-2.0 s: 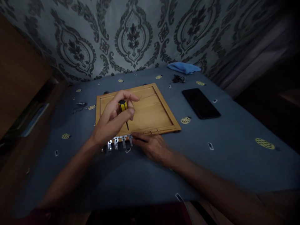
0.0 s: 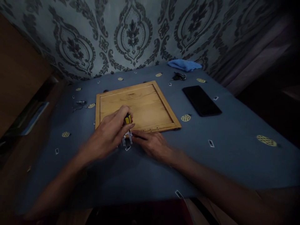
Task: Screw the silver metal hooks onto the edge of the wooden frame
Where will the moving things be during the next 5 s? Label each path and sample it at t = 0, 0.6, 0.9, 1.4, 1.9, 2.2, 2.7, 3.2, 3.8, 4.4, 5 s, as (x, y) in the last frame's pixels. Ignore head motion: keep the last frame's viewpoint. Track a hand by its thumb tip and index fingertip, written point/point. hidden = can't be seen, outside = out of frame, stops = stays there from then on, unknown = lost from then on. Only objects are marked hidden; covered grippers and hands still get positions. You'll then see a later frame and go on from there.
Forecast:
yellow and black screwdriver: (128, 122) (122, 117) (121, 120) (124, 120) (126, 123) (127, 125) (131, 130) (123, 118) (116, 112) (118, 116) (120, 118)
left hand: (131, 123)/(133, 122) (127, 119)/(127, 117) (125, 121)/(125, 117) (127, 122)/(128, 118) (129, 124)/(131, 121) (130, 126)/(133, 124) (131, 133)/(138, 129) (128, 120)/(129, 114) (119, 107)/(111, 105) (118, 111)/(114, 112) (119, 112)/(117, 114)
right hand: (139, 140)/(128, 138) (139, 140)/(128, 137) (139, 140)/(129, 138) (139, 141)/(129, 138) (139, 141)/(128, 138) (140, 141)/(129, 138) (140, 140)/(128, 137) (141, 141)/(129, 138) (141, 142)/(131, 140) (142, 144)/(132, 143) (148, 143)/(130, 143)

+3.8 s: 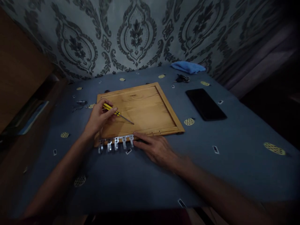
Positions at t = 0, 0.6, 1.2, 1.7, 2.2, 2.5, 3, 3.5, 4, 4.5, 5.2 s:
yellow and black screwdriver: (117, 113) (119, 118) (121, 120) stops
left hand: (120, 109)/(112, 106) (119, 113)/(114, 113) (120, 114)/(117, 115) (84, 113)/(87, 109) (70, 119)/(71, 107) (70, 117)/(73, 111) (74, 124)/(77, 122) (72, 124)/(77, 124) (85, 121)/(87, 120) (94, 124)/(96, 122) (104, 124)/(106, 125)
right hand: (142, 145)/(131, 143) (143, 147)/(133, 146) (150, 147)/(131, 146) (152, 143)/(132, 144) unknown

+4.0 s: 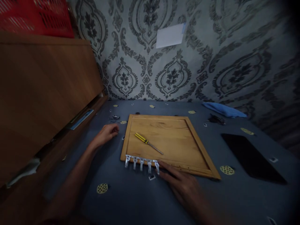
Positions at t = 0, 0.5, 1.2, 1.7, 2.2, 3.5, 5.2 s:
left hand: (116, 133)/(118, 133) (124, 138)/(126, 137) (132, 141)/(134, 143) (132, 142)/(133, 144) (136, 141)/(137, 143) (156, 160)/(162, 163) (156, 158)/(159, 157)
right hand: (172, 177)/(156, 173) (171, 178)/(156, 172) (171, 177)/(155, 171) (170, 177)/(155, 171) (168, 177)/(154, 171) stops

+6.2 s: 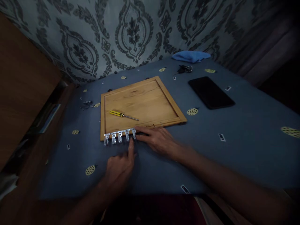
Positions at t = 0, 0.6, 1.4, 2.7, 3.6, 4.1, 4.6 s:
left hand: (131, 155)/(131, 140) (123, 158)/(126, 154) (123, 150)/(127, 150) (133, 128)/(133, 131) (134, 129)/(133, 129) (134, 126)/(132, 129) (127, 127)/(130, 127)

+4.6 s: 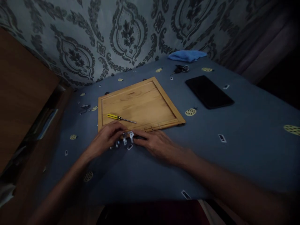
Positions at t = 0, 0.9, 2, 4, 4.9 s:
left hand: (124, 131)/(127, 131) (126, 133)/(131, 135) (127, 164)/(129, 153) (132, 132)/(133, 134) (134, 132)/(133, 134)

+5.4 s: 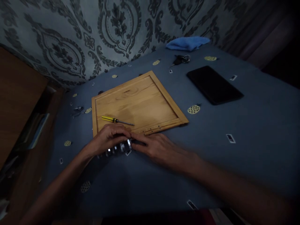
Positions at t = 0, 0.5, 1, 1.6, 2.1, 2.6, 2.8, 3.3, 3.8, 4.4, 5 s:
yellow and black screwdriver: (116, 121) (116, 121) (116, 121) (116, 121) (116, 121) (116, 121) (116, 121) (134, 104) (135, 118) (133, 122) (133, 123)
left hand: (131, 138)/(131, 139) (128, 141)/(128, 133) (127, 151)/(131, 143) stops

